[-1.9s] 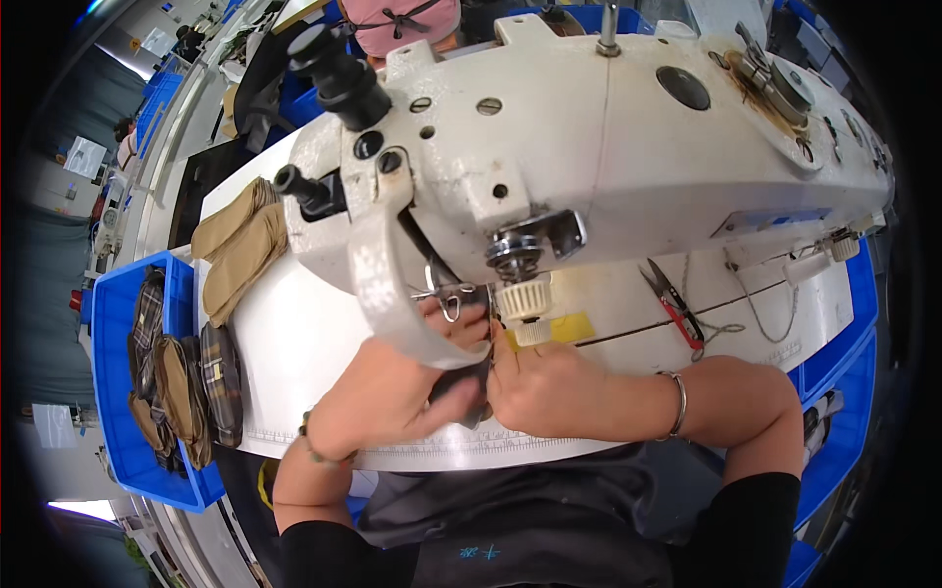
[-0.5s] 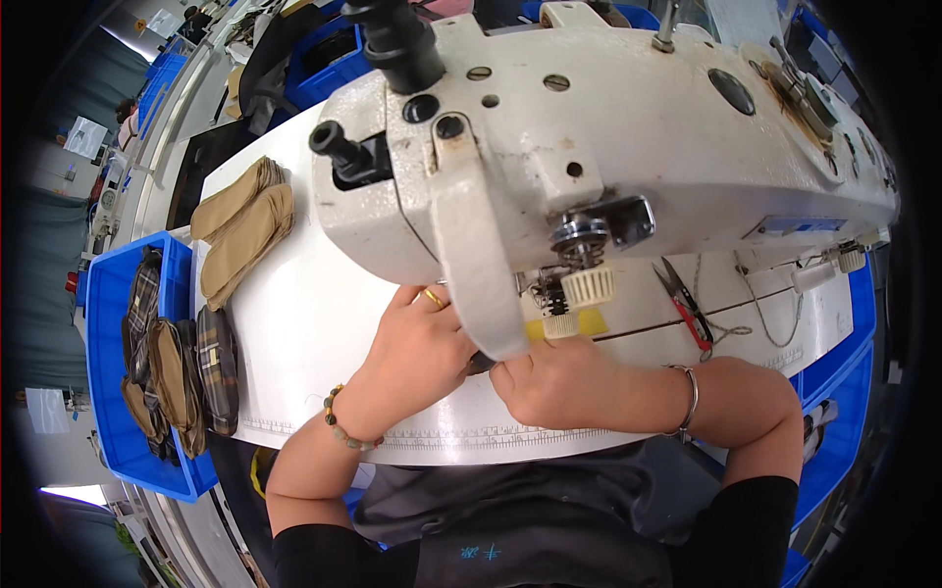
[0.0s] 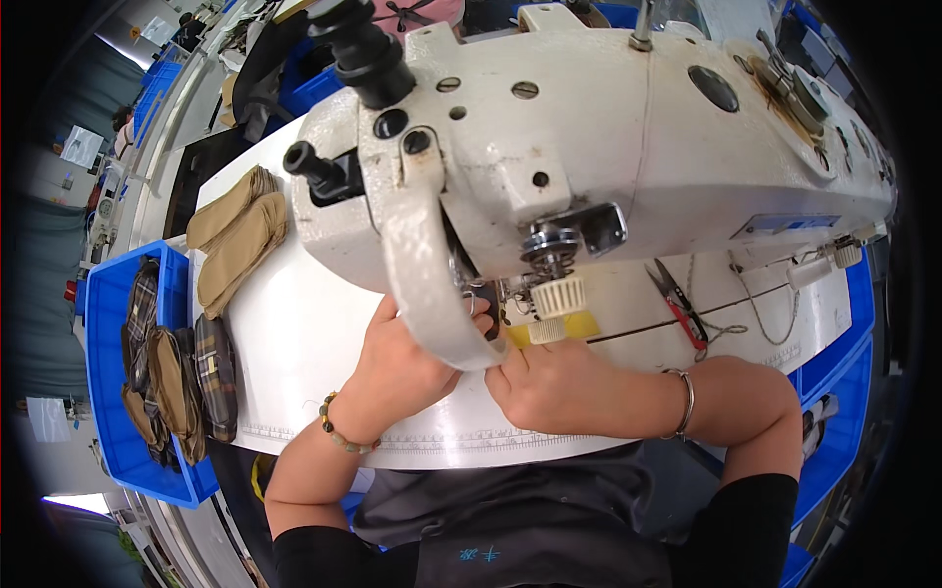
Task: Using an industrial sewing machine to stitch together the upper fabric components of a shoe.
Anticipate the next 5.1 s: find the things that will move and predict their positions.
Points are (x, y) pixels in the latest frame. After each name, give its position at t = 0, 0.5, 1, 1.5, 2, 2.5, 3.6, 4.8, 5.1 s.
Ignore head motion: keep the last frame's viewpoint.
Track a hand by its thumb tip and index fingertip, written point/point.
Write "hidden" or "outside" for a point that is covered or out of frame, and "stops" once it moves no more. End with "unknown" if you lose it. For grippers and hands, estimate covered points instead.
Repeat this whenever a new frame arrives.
plaid and tan fabric shoe upper: (486, 301) (483, 302) (481, 302) (479, 296) (485, 290) (421, 244) (418, 238) (455, 305) (466, 302)
left hand: (452, 343)/(483, 316) (461, 351)/(476, 334) (456, 313)/(469, 290) (451, 299)/(461, 287) (463, 299)/(465, 288) (465, 297)/(473, 277) (471, 310)/(468, 281) (448, 302)/(469, 284) (454, 299)/(473, 278)
right hand: (516, 380)/(524, 371) (516, 388)/(511, 370) (523, 333)/(505, 315) (498, 298)/(502, 290) (508, 297)/(506, 296) (523, 286)/(506, 267) (518, 297)/(511, 296) (509, 351)/(485, 309) (507, 340)/(488, 303)

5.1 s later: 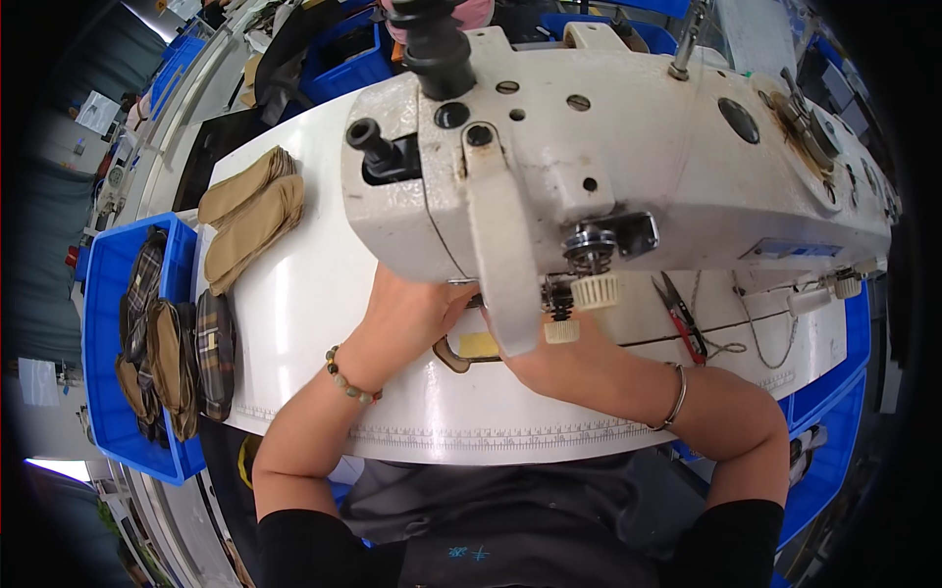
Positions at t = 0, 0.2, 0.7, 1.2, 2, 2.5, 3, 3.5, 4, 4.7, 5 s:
plaid and tan fabric shoe upper: (474, 301) (474, 299) (466, 295) hidden hidden hidden hidden hidden hidden hidden (368, 289)
left hand: (463, 298)/(484, 279) (471, 294)/(483, 271) (456, 295)/(450, 259) (453, 327)/(467, 307) (450, 326)/(469, 307) (459, 315)/(484, 295) (467, 311)/(484, 297) (451, 327)/(471, 309) (464, 322)/(481, 301) (474, 314)/(475, 305) (464, 314)/(462, 301)
right hand: (511, 343)/(495, 305) (510, 332)/(495, 305) (507, 327)/(498, 310) (507, 333)/(497, 315) (506, 339)/(492, 315) (512, 336)/(494, 311) (509, 338)/(498, 315) (509, 343)/(495, 316) (509, 333)/(499, 313) (518, 329)/(521, 330) (507, 340)/(502, 329)

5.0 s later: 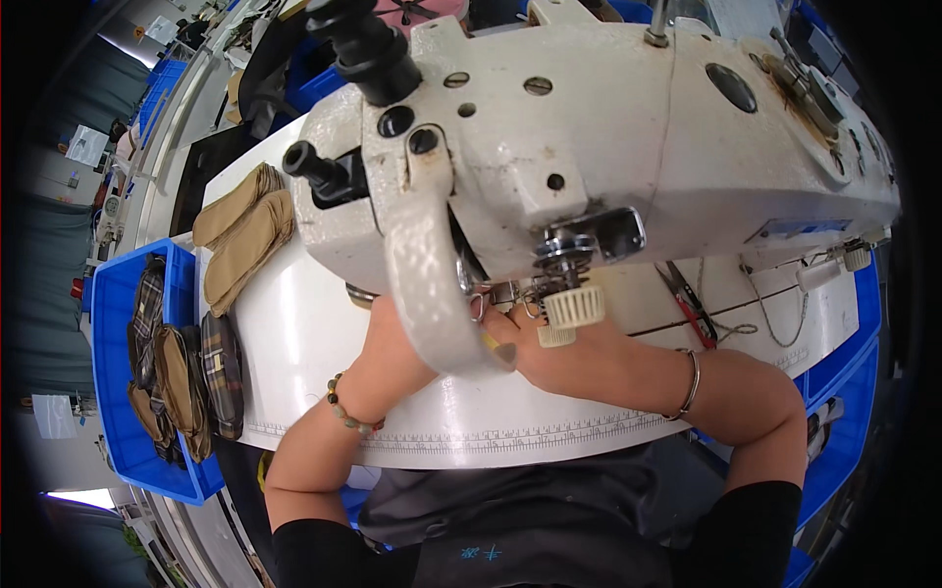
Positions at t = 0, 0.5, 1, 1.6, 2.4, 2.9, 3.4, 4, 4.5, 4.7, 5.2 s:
plaid and tan fabric shoe upper: (365, 297) (364, 287) (380, 294) (388, 297) (416, 290) (436, 296) (458, 321) (435, 307) (435, 318) (441, 336) (418, 327)
left hand: (464, 314)/(461, 302) (453, 327)/(458, 319) (468, 326)/(473, 313) (481, 319)/(488, 299) (414, 320)/(427, 310) (411, 304)/(415, 284) (438, 299)/(454, 286) (436, 282)/(452, 269) (433, 282)/(452, 270) (439, 303)/(456, 287) (467, 320)/(485, 297)
right hand: (511, 338)/(505, 326) (519, 352)/(498, 317) (525, 353)/(522, 342) (532, 352)/(532, 345) (508, 309)/(493, 302) (503, 322)/(490, 308) (516, 329)/(510, 324) (516, 326)/(497, 318) (498, 350)/(487, 331) (508, 356)/(508, 350) (517, 335)/(512, 326)

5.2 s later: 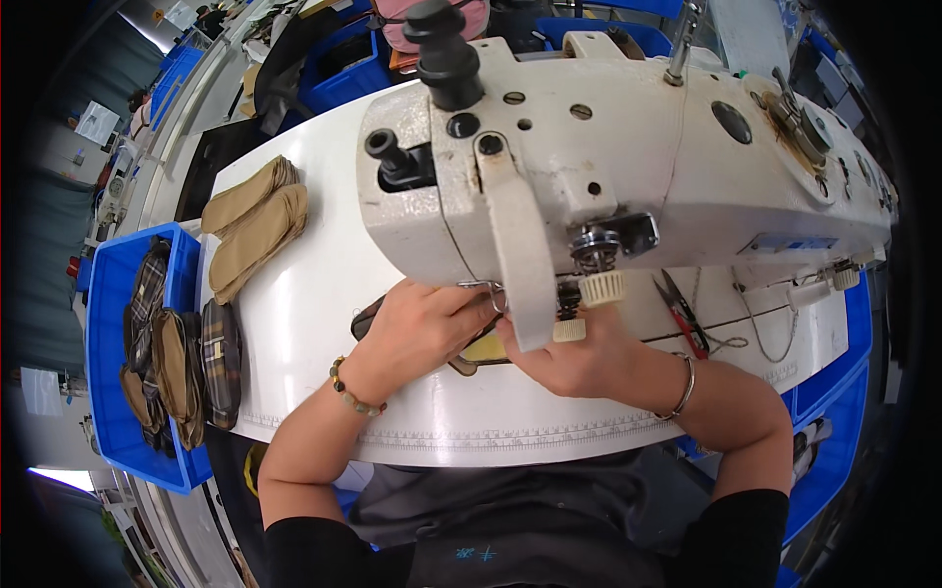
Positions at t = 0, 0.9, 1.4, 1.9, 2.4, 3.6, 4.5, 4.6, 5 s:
plaid and tan fabric shoe upper: (427, 326) (425, 328) (421, 327) (412, 334) (466, 338) (469, 373) (473, 382) (475, 385) (486, 381)
left hand: (473, 323)/(492, 302) (472, 327)/(495, 307) (469, 321)/(490, 303) (461, 319)/(472, 311) (457, 316)/(464, 306) (483, 318)/(484, 309) (471, 321)/(481, 310) (476, 323)/(489, 309) (482, 326)/(497, 306)
right hand: (522, 339)/(518, 330) (527, 354)/(526, 344) (522, 349)/(509, 326) (515, 351)/(503, 326) (512, 343)/(502, 324) (522, 345)/(523, 340) (512, 390)/(518, 378) (516, 393)/(525, 384) (522, 383)/(534, 379)

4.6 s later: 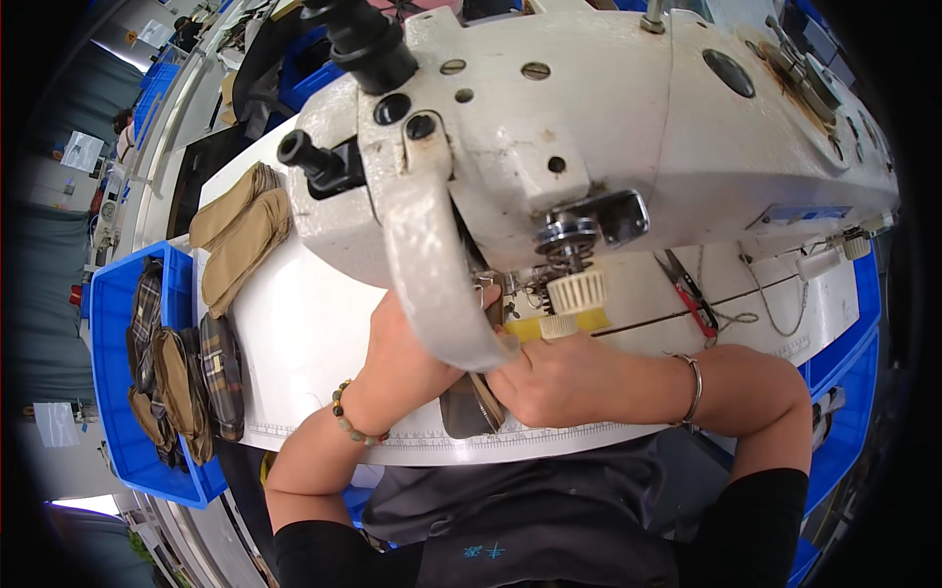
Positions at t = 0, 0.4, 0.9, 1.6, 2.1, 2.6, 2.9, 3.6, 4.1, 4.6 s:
plaid and tan fabric shoe upper: (473, 379) (483, 374) (460, 352) (459, 337) (468, 330) (479, 307) (473, 301) (484, 350) (489, 295) (486, 294)
left hand: (469, 315)/(481, 299) (476, 317)/(490, 295) (456, 357)/(469, 343) (479, 386)/(502, 355) (480, 386)/(502, 362) (483, 344)/(493, 338) (486, 349)/(500, 330) (477, 307)/(486, 299) (466, 340)/(481, 306) (470, 321)/(479, 307)
right hand: (516, 385)/(525, 374) (523, 373)/(534, 369) (522, 378)/(514, 351) (518, 425)/(526, 408) (523, 426)/(537, 415) (531, 391)/(532, 368) (528, 383)/(529, 361) (528, 354)/(540, 358) (523, 356)/(530, 352) (517, 355)/(515, 345)

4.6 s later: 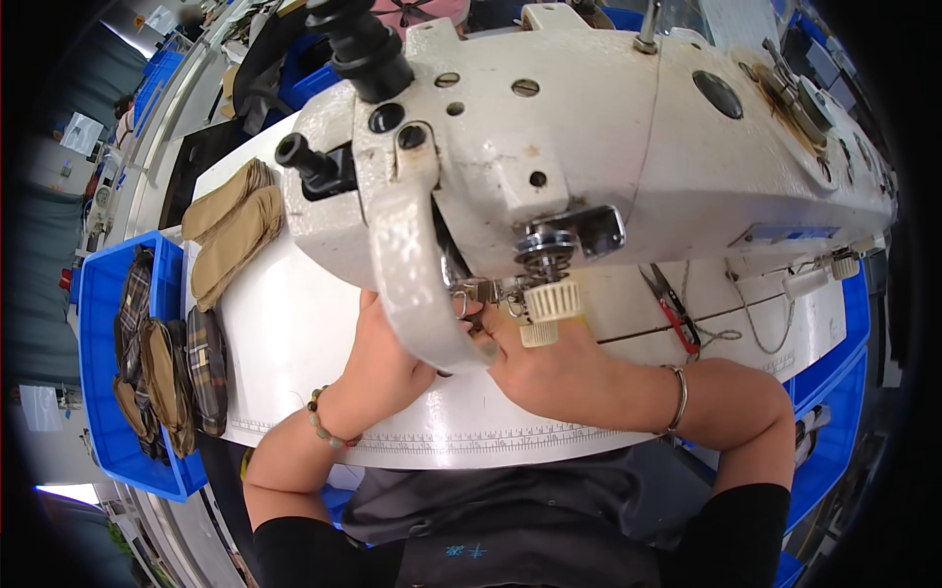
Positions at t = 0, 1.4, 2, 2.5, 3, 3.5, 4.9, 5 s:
plaid and tan fabric shoe upper: (471, 301) (456, 319) (460, 322) (390, 308) (454, 306) hidden (388, 264) (383, 269)
left hand: (454, 328)/(463, 314) (449, 316)/(436, 321) (461, 312)/(455, 314) (453, 311)/(459, 296) (436, 333)/(451, 291) (446, 320)/(450, 287) (446, 319)/(464, 299) (449, 322)/(467, 301)
right hand: (499, 363)/(498, 353) (499, 365)/(501, 358) (495, 362)/(500, 359) (501, 359)/(504, 339) (501, 358)/(494, 336) (520, 326)/(528, 325) (503, 313)/(504, 302) (506, 320)/(510, 314)

